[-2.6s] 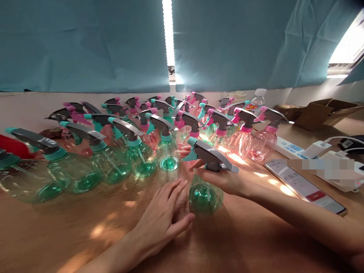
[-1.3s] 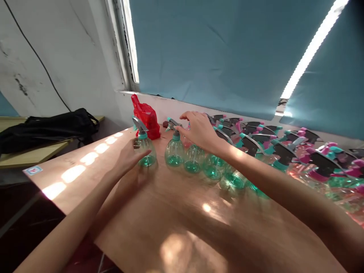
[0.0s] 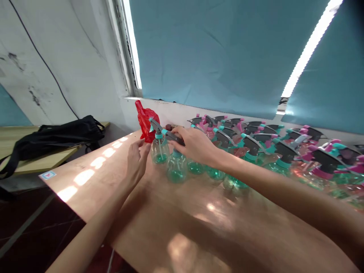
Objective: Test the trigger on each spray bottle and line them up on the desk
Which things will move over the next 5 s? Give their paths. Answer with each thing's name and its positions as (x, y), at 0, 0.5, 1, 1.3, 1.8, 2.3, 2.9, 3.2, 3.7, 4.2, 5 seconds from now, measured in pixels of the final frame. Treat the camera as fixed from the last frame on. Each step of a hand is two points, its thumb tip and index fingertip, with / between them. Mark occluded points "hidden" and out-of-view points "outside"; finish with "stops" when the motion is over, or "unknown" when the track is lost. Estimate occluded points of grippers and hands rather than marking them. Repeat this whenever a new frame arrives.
green spray bottle with grey trigger head: (177, 162) (229, 211) (314, 243) (331, 239) (355, 241) (358, 245) (352, 242) stops
left hand: (149, 144)/(146, 140) (241, 239)/(231, 194) outside/(327, 219) outside/(347, 214) (305, 253)/(301, 219) (307, 254)/(297, 218) (303, 248)/(299, 217) stops
right hand: (171, 141)/(172, 134) (240, 186)/(237, 176) (344, 229)/(326, 202) outside/(354, 198) (363, 209)/(357, 204) outside (361, 211)/(348, 204) (359, 210)/(341, 187) (357, 210)/(337, 182) (356, 210)/(335, 184) (358, 207)/(343, 196)

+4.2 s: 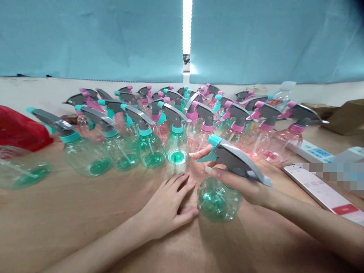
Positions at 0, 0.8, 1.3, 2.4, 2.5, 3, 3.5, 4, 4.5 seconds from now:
right hand: (208, 172)/(196, 151) (207, 170)/(200, 162) (210, 172)/(208, 174) (207, 170)/(195, 150) (205, 170)/(193, 150) (206, 169)/(194, 151) (207, 172)/(195, 152) (206, 171)/(196, 152) (205, 172)/(199, 165)

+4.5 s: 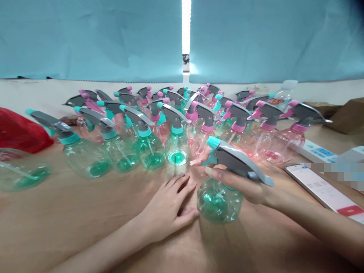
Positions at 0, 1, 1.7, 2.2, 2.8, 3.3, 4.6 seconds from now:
right hand: (206, 174)/(199, 167) (212, 177)/(197, 158) (209, 169)/(195, 152) (209, 169)/(196, 159) (214, 171)/(196, 163) (211, 171)/(200, 170) (209, 168)/(207, 168)

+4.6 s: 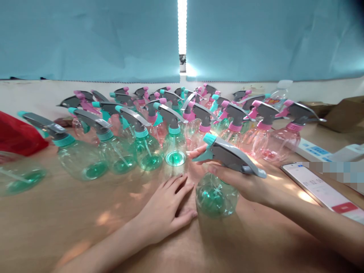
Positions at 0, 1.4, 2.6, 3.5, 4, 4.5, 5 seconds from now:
green spray bottle with grey trigger head: (217, 190) (217, 189) (220, 189) (220, 191) (135, 238) outside (20, 193)
green spray bottle with grey trigger head: (80, 156) (80, 156) (80, 156) (80, 156) (80, 156) (80, 156) (78, 166)
left hand: (195, 213)/(195, 186) (195, 213)/(196, 184) (195, 213)/(196, 185) (201, 223)/(200, 181) (153, 263)/(128, 206) outside (22, 194)/outside
right hand: (205, 169)/(203, 169) (205, 169)/(196, 157) (205, 170)/(220, 170) (205, 167)/(194, 153) (102, 211)/(96, 193) unknown

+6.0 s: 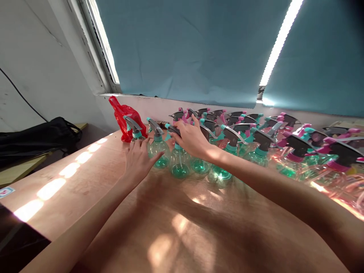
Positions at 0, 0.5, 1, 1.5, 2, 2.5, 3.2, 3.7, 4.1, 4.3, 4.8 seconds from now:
green spray bottle with grey trigger head: (179, 159) (191, 195) (249, 216) (305, 224) (301, 213) (315, 213) (313, 210) (313, 210) (314, 210) (314, 210) (317, 209)
left hand: (161, 151)/(151, 139) (194, 210)/(184, 177) (261, 249)/(245, 197) (335, 264)/(309, 199) (301, 243)/(292, 193) (281, 230)/(275, 198) (282, 229)/(272, 198) (280, 228)/(275, 199) stops
right hand: (172, 132)/(173, 129) (184, 163)/(185, 156) (295, 220)/(264, 186) (350, 212)/(337, 197) (324, 182)/(320, 178) (320, 181)/(349, 193) (317, 183)/(308, 170) (320, 184)/(322, 184) (316, 183)/(307, 172) (317, 183)/(306, 171) (326, 180)/(300, 166)

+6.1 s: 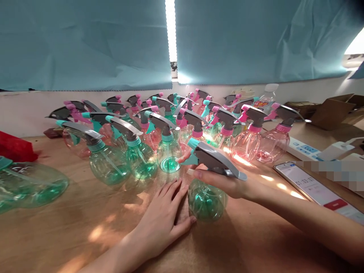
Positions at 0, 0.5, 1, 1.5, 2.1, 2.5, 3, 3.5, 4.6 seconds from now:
right hand: (193, 174)/(184, 165) (194, 169)/(214, 172) (193, 174)/(186, 163) (193, 178)/(184, 163) (194, 177)/(183, 161) (194, 176)/(184, 161) (195, 176)/(184, 162) (194, 175)/(185, 163) (193, 177)/(181, 160)

